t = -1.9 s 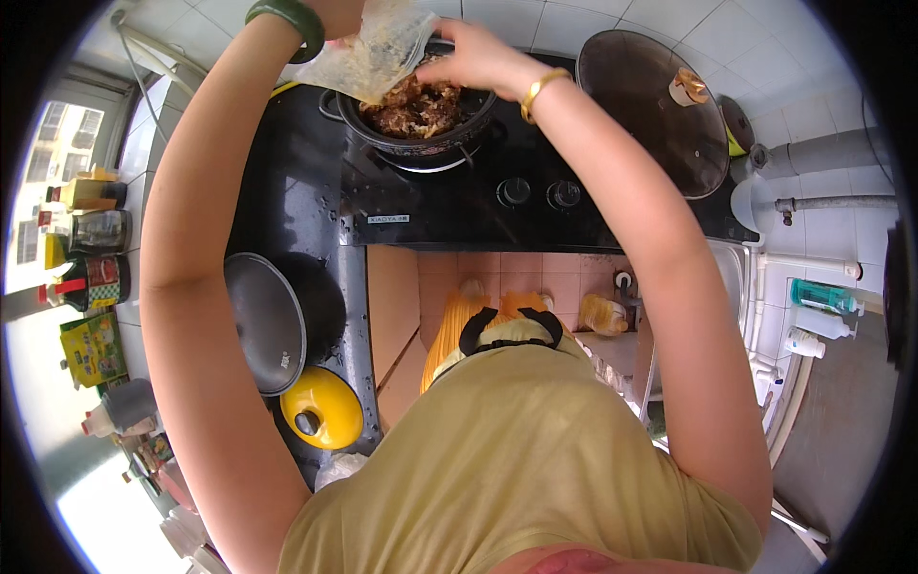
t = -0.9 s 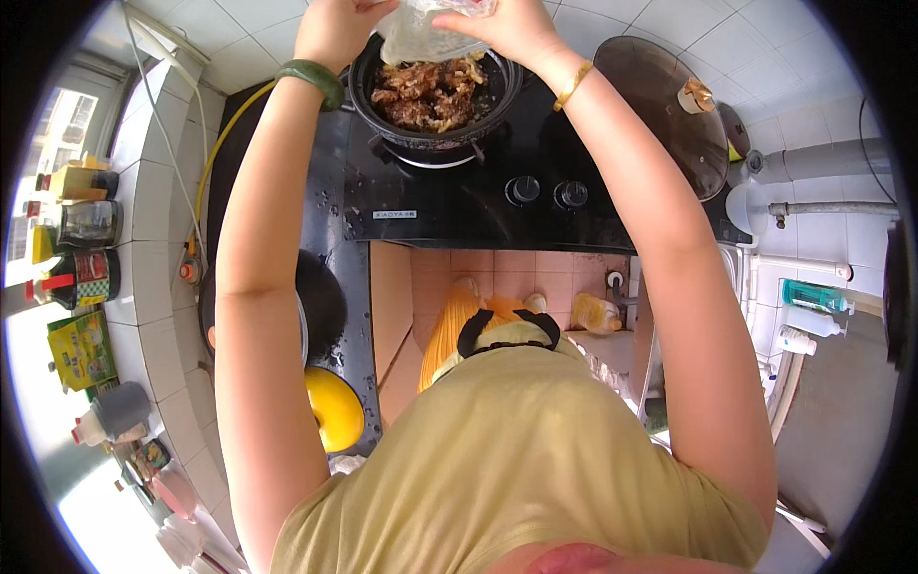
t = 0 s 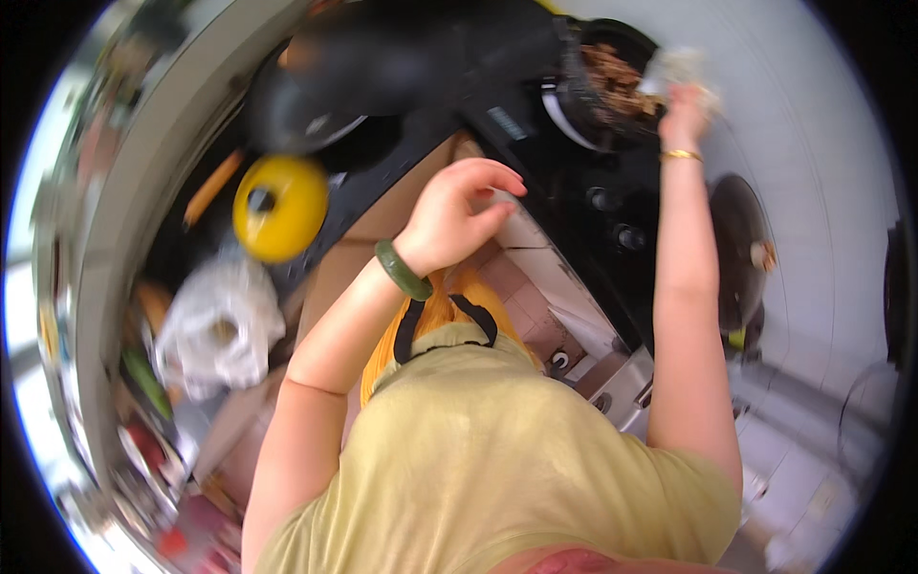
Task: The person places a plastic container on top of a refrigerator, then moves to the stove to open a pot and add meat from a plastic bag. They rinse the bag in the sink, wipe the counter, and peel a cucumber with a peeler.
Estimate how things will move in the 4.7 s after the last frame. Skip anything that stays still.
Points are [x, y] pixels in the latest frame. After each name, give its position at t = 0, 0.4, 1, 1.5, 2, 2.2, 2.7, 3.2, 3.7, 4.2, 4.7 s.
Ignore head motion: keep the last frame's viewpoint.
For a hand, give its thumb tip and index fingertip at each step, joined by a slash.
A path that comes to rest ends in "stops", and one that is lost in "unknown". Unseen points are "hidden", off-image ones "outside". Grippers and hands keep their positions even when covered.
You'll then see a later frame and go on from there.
small clear plastic bag: [680, 72] [524, 32] [214, 322] hidden hidden hidden hidden hidden hidden hidden hidden
white plastic shopping bag: [218, 327] [218, 327] [221, 318] [197, 329] [235, 449] [249, 448] [269, 431] [319, 472] [383, 541] [384, 516] [384, 516]
purple cloth: hidden [186, 377] [186, 377] [186, 377] [198, 328] [206, 300] [232, 314] [291, 436] [347, 514] [361, 525] [416, 509]
left hand: [506, 204]/[517, 188] [306, 348]/[300, 341] [199, 343]/[170, 344] [241, 364]/[199, 348] [232, 485]/[228, 490] [246, 485]/[242, 489] [277, 467]/[269, 472] [333, 500]/[329, 507] [399, 553]/[402, 559] [386, 505]/[383, 513] [415, 508]/[413, 510]
right hand: [684, 80]/[687, 79] [548, 60]/[540, 54] [230, 295]/[203, 272] [212, 375]/[201, 350] [215, 352]/[199, 347] [226, 304]/[209, 299] [254, 305]/[239, 312] [291, 440]/[286, 449] [339, 505]/[337, 508] [353, 520]/[352, 520] [383, 525]/[390, 519]

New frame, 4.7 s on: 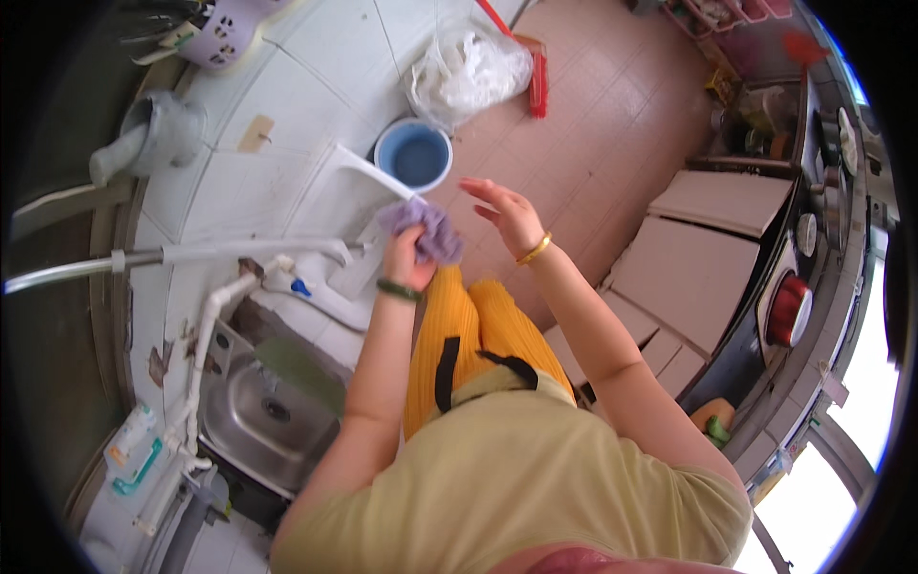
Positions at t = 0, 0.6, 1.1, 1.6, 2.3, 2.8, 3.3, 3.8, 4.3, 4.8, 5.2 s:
white plastic shopping bag: [466, 72] [448, 62] [456, 88] [451, 80] stops
purple cloth: [422, 230] [404, 206] [409, 199] [385, 208] [257, 408] [238, 413] [259, 397] [265, 419] [256, 440] [253, 402] [259, 427]
left hand: [423, 223]/[425, 208] [409, 211]/[406, 199] [417, 216]/[410, 203] [382, 216]/[376, 197] [249, 412]/[245, 407] [232, 421]/[229, 417] [254, 417]/[249, 411] [255, 440]/[255, 434] [245, 457]/[245, 453] [238, 422]/[237, 414] [248, 421]/[239, 413]
right hand: [487, 184]/[472, 175] [462, 66]/[487, 45] [458, 98]/[460, 95] [460, 122]/[457, 120] [191, 445]/[184, 446] [229, 406]/[235, 396] [242, 393]/[247, 400] [257, 391]/[256, 409] [240, 416]/[241, 421] [246, 390]/[248, 375] [250, 425]/[252, 420]

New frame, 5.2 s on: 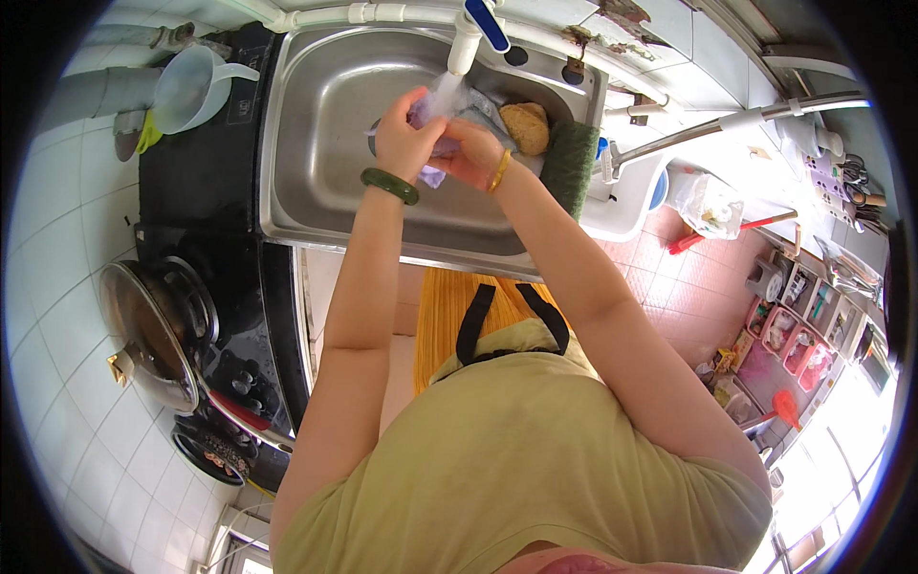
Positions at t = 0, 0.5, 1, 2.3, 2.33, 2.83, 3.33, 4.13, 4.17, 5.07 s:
purple cloth: [427, 136] [450, 125] [443, 127] [456, 111] [456, 108] [466, 96] outside [444, 153] [435, 146] [660, 191]
blue and white faucet handle: [485, 23] [485, 23] [485, 23] [485, 23] [485, 23] [452, 19] [464, 21] [464, 21] [464, 21] hidden
left hand: [433, 118]/[427, 97] [418, 128]/[404, 122] [440, 132]/[429, 109] [449, 89]/[441, 73] [448, 78]/[431, 57] [464, 28]/[478, 2] [404, 112]/[401, 97] [424, 130]/[440, 133] [405, 122]/[425, 128] [653, 185]/[659, 163]
right hand: [434, 123]/[424, 120] [468, 97]/[482, 113] [454, 110]/[444, 109] [462, 81]/[428, 86] [462, 81]/[428, 83] [476, 73]/[461, 73] outside [448, 118]/[431, 107] [440, 116]/[427, 103] [666, 244]/[698, 198]

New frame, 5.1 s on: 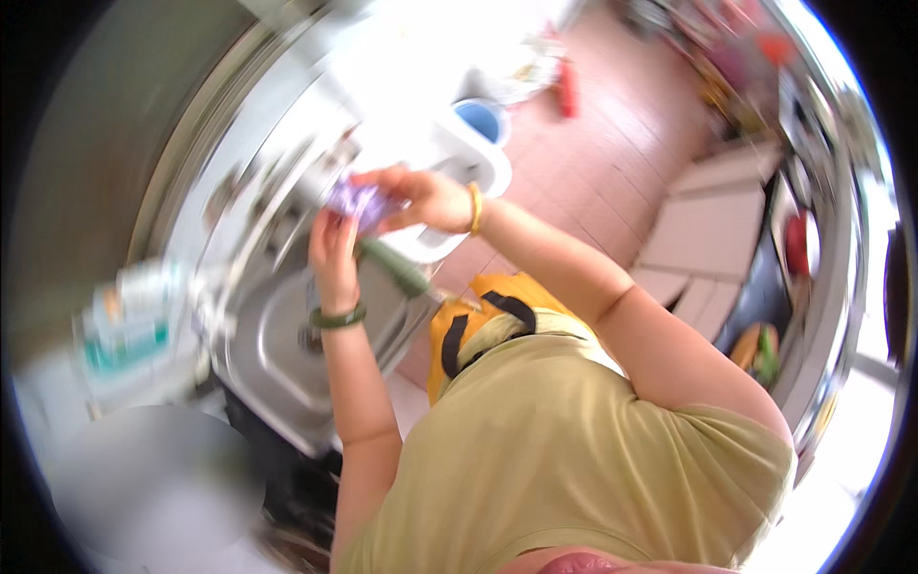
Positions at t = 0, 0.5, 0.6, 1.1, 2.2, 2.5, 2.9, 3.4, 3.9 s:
purple cloth: [361, 202] [682, 187] [696, 209] [741, 260] [773, 323] stops
left hand: [341, 219]/[337, 199] [701, 167]/[703, 169] [719, 186]/[716, 189] [779, 265]/[764, 262] [786, 344]/[788, 347] [791, 329]/[792, 336] [771, 350]/[770, 356] [710, 332]/[706, 338] [657, 311]/[654, 318]
right hand: [381, 230]/[351, 184] [696, 222]/[706, 211] [709, 243]/[722, 236] [760, 277]/[752, 268] [791, 349]/[789, 352] [804, 344]/[804, 342] [787, 358]/[785, 361] [717, 344]/[711, 351] [557, 262]/[542, 270]

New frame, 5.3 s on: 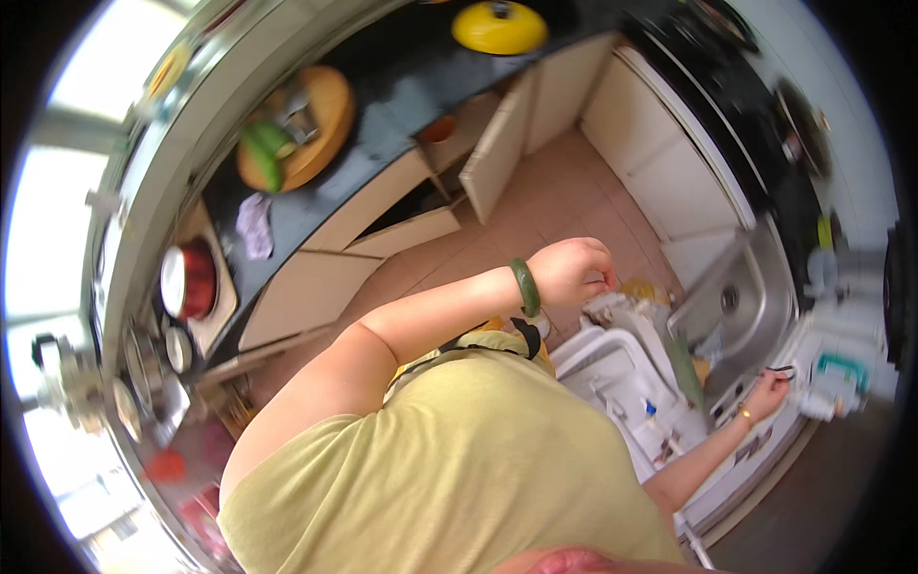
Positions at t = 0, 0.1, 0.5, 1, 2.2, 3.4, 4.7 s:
purple cloth: [255, 225] [255, 225] [255, 225] [257, 227] [205, 217] stops
long whole cucumber: [261, 159] [261, 159] [261, 159] [261, 159] [261, 159] [243, 175] [233, 208]
short cut cucumber: [274, 139] [274, 139] [274, 139] [274, 139] [274, 139] [282, 125] [252, 166]
metal vegetable peeler: [777, 372] [739, 360] [325, 248] [318, 112] [299, 106] [305, 119] [268, 159]
left hand: [595, 289]/[602, 283] [535, 267]/[542, 253] [312, 239]/[313, 232] [279, 232]/[269, 217] [107, 195]/[97, 219] [253, 195]/[257, 184] [228, 193]/[223, 188]
right hand: [766, 367]/[769, 367] [706, 290]/[710, 282] [314, 235]/[310, 233] [319, 145]/[323, 123] [292, 136]/[295, 122] [300, 127]/[305, 139] [264, 177]/[263, 191]

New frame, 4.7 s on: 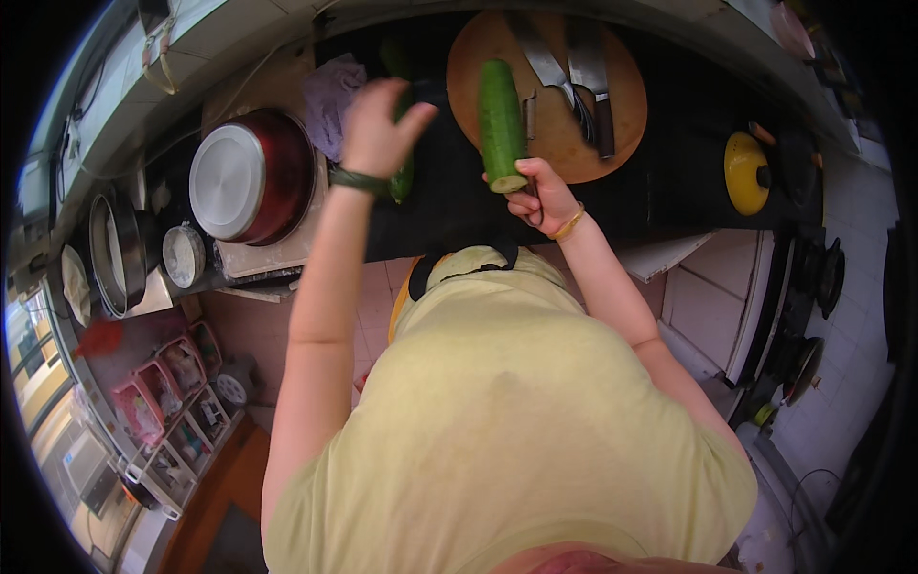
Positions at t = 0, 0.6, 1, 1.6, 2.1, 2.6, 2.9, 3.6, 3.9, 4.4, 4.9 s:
short cut cucumber: [501, 125] [399, 145] [436, 145] [461, 139] [486, 179] [482, 134] [495, 161] [476, 130] [493, 149] [475, 147] [476, 128]
metal vegetable peeler: [531, 141] [529, 111] [536, 92] [482, 152] [540, 105] [495, 153] [515, 123] [493, 152] [512, 125] [546, 107] [494, 142]
left hand: [416, 112]/[401, 89] [397, 148]/[396, 139] [413, 133]/[449, 133] [434, 131]/[473, 129] [456, 163]/[501, 169] [459, 129]/[496, 129] [475, 154]/[514, 160] [450, 114]/[490, 117] [468, 131]/[506, 141] [456, 137]/[481, 120] [455, 117]/[494, 115]
right hand: [513, 162]/[490, 169] [533, 121]/[537, 109] [542, 116]/[542, 106] [505, 158]/[512, 153] [543, 113]/[552, 122] [516, 162]/[523, 157] [529, 132]/[540, 135] [512, 161]/[519, 156] [524, 137]/[537, 141] [562, 112]/[568, 119] [510, 156]/[518, 153]

